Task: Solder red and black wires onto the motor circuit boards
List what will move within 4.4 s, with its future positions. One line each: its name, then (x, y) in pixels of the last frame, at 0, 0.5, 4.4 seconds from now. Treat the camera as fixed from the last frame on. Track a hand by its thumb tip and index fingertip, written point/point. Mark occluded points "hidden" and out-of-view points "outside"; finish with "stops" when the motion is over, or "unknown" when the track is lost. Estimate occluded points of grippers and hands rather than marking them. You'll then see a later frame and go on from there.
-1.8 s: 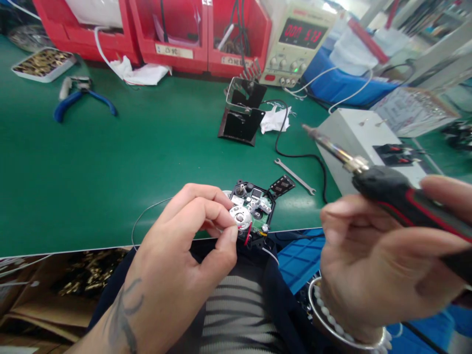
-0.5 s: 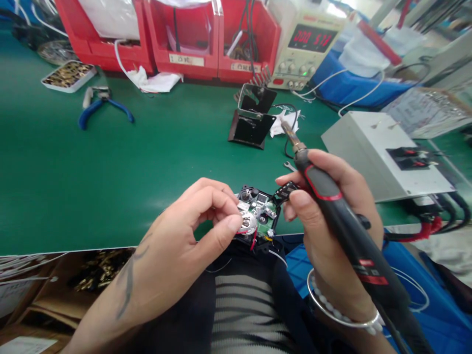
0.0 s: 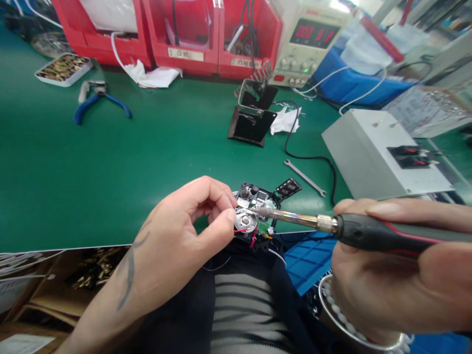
black and red soldering iron: (391, 236) (377, 234) (314, 48)
left hand: (228, 210)/(227, 220) (229, 210)/(228, 220) outside

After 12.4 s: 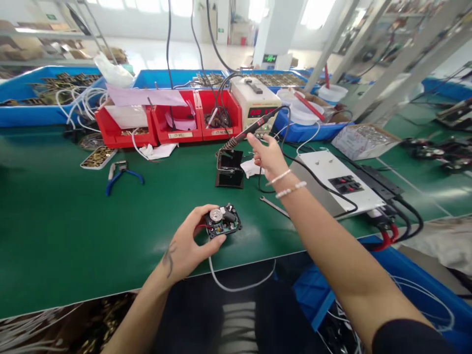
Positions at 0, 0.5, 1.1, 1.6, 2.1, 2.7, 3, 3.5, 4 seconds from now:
black and red soldering iron: (257, 125) (293, 128) (276, 241) (287, 246) (263, 241) (261, 237) stops
black motor circuit board with wires: (223, 221) (238, 239) (238, 237) (238, 238) (235, 237) stops
left hand: (222, 234)/(219, 211) (234, 252)/(233, 224) (235, 252)/(234, 221) (233, 250)/(230, 223) (228, 252)/(231, 244) (214, 250)/(215, 246) (217, 252)/(222, 247) (221, 251)/(225, 246) (217, 248)/(222, 247)

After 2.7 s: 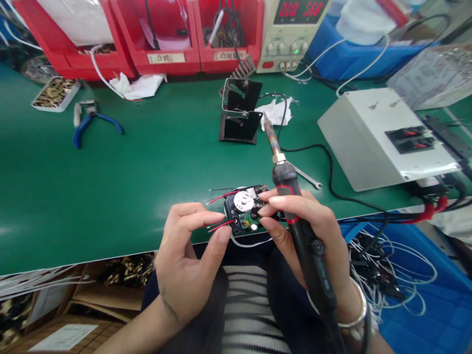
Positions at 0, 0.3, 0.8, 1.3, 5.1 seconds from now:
black and red soldering iron: (294, 211) (293, 211) (295, 211) (294, 212) (314, 232)
left hand: (218, 222)/(220, 219) (221, 225)/(229, 221) (227, 224)/(234, 220) (222, 220)/(229, 221) (222, 211)/(225, 221)
right hand: (260, 217)/(263, 205) (260, 218)/(265, 203) (261, 220)/(265, 203) (260, 219)/(265, 202) (270, 241)/(273, 209)

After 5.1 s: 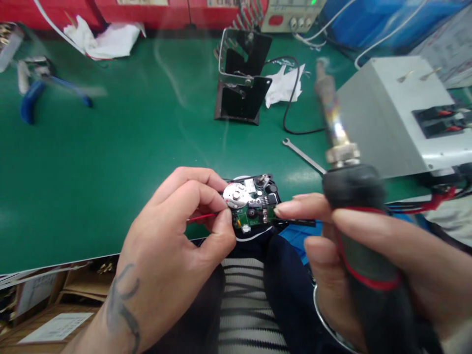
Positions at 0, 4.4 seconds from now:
black and red soldering iron: (365, 251) (390, 296)
right hand: (282, 248)/(299, 213) (442, 341)/(383, 263)

